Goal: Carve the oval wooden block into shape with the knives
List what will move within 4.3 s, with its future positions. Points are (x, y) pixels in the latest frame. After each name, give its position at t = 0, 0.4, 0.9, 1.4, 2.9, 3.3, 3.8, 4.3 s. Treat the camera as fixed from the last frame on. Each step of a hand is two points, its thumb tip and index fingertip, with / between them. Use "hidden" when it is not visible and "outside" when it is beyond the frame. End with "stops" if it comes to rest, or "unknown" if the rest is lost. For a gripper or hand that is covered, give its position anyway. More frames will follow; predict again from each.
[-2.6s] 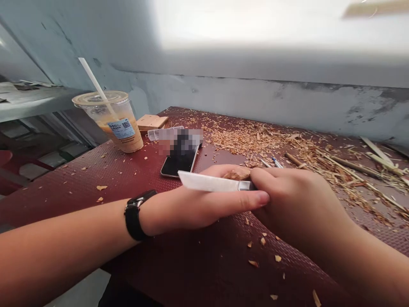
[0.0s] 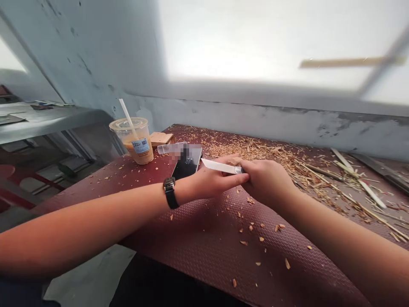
black and yellow utility knife: (241, 170) (240, 159) (232, 165) (235, 169) (235, 170) (236, 172) (236, 167) (236, 171)
left hand: (249, 177)/(249, 175) (246, 167)/(237, 179) (240, 165)/(229, 172) (245, 178)/(230, 185) (242, 178)/(231, 188) (239, 175)/(229, 184) (239, 171)/(228, 183) (244, 175)/(231, 188)
right hand: (241, 175)/(238, 173) (243, 167)/(242, 167) (229, 170)/(233, 172) (239, 174)/(237, 170) (238, 177)/(238, 177) (235, 176)/(238, 178) (237, 173)/(240, 178) (240, 177)/(241, 182)

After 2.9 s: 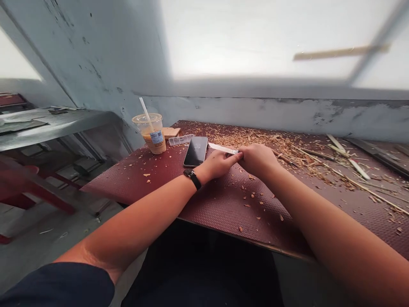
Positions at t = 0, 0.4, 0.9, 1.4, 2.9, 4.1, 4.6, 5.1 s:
black and yellow utility knife: (237, 153) (238, 154) (238, 150) (238, 153) (246, 156) (242, 158) (245, 159) (243, 156)
left hand: (243, 155)/(235, 165) (241, 154)/(232, 163) (240, 151)/(232, 162) (244, 153)/(235, 165) (250, 156)/(240, 163) (247, 158)/(237, 161) (249, 161)/(232, 157) unknown
right hand: (240, 157)/(240, 159) (237, 156)/(240, 160) (239, 154)/(242, 159) (242, 157)/(243, 162) (248, 159)/(252, 163) (241, 163)/(246, 167) (245, 164)/(250, 166) (241, 162)/(249, 165)

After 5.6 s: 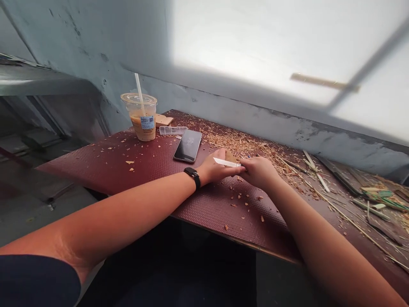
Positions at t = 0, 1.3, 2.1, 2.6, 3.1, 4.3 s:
black and yellow utility knife: (241, 165) (240, 168) (237, 160) (234, 163) (237, 160) (232, 164)
right hand: (238, 171)/(243, 172) (239, 173)/(243, 176) (236, 164)/(243, 170) (234, 168)/(240, 171) (232, 166)/(240, 168) (229, 169)/(238, 171)

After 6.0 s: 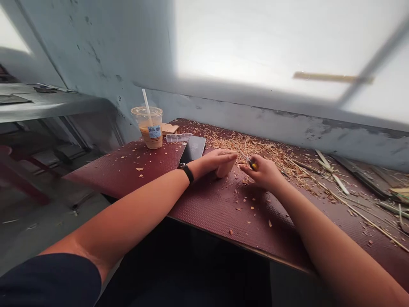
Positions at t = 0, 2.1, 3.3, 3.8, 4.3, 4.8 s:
oval wooden block: (225, 168) (226, 161) (211, 124) (211, 120) (212, 124) (244, 144)
black and yellow utility knife: (252, 164) (275, 157) (281, 158) (278, 155) (275, 151) (270, 146)
left hand: (240, 155)/(231, 163) (224, 165)/(228, 156) (215, 130)/(210, 119) (213, 128)/(208, 122) (206, 141)/(208, 127) (237, 158)/(243, 146)
right hand: (241, 167)/(251, 168) (261, 158)/(268, 165) (268, 159)/(265, 159) unknown

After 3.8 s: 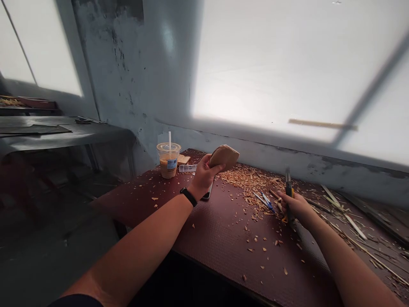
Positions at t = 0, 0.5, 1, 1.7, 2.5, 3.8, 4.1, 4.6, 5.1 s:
oval wooden block: (224, 159) (225, 162) (253, 181) (240, 167) (227, 160) hidden (250, 191) (252, 193) (259, 203)
black and yellow utility knife: (285, 190) (281, 188) (276, 184) (285, 197) hidden (272, 188) (271, 188) (274, 190) (281, 188)
left hand: (225, 166)/(221, 160) (219, 176)/(222, 165) (247, 192)/(252, 182) (237, 175)/(231, 168) (226, 170)/(223, 158) unknown

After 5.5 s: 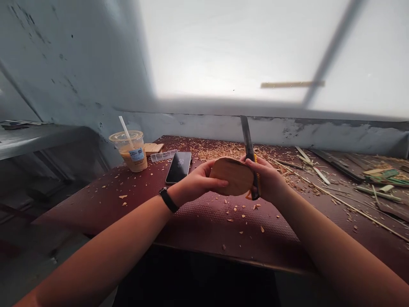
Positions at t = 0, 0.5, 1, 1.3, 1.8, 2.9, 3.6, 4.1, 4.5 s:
oval wooden block: (231, 177) (217, 169) (217, 169) (219, 178) (220, 181) (222, 178) (220, 178) (218, 176) (222, 176)
black and yellow utility knife: (251, 156) (232, 166) (237, 177) (240, 189) (239, 192) (237, 189) (239, 171) (242, 180) (239, 186)
left hand: (228, 184)/(229, 164) (232, 184)/(222, 154) (230, 186)/(222, 157) (237, 196)/(222, 158) (235, 195)/(224, 167) (241, 193)/(229, 169) (228, 188)/(221, 155) (237, 188)/(227, 166) (238, 188)/(230, 164)
right hand: (244, 160)/(244, 164) (227, 169)/(231, 177) (232, 181)/(244, 182) (234, 187)/(247, 190) (235, 187)/(246, 194) (233, 192)/(246, 195) (227, 176)/(232, 183) (234, 188)/(247, 188) (236, 191)/(247, 192)

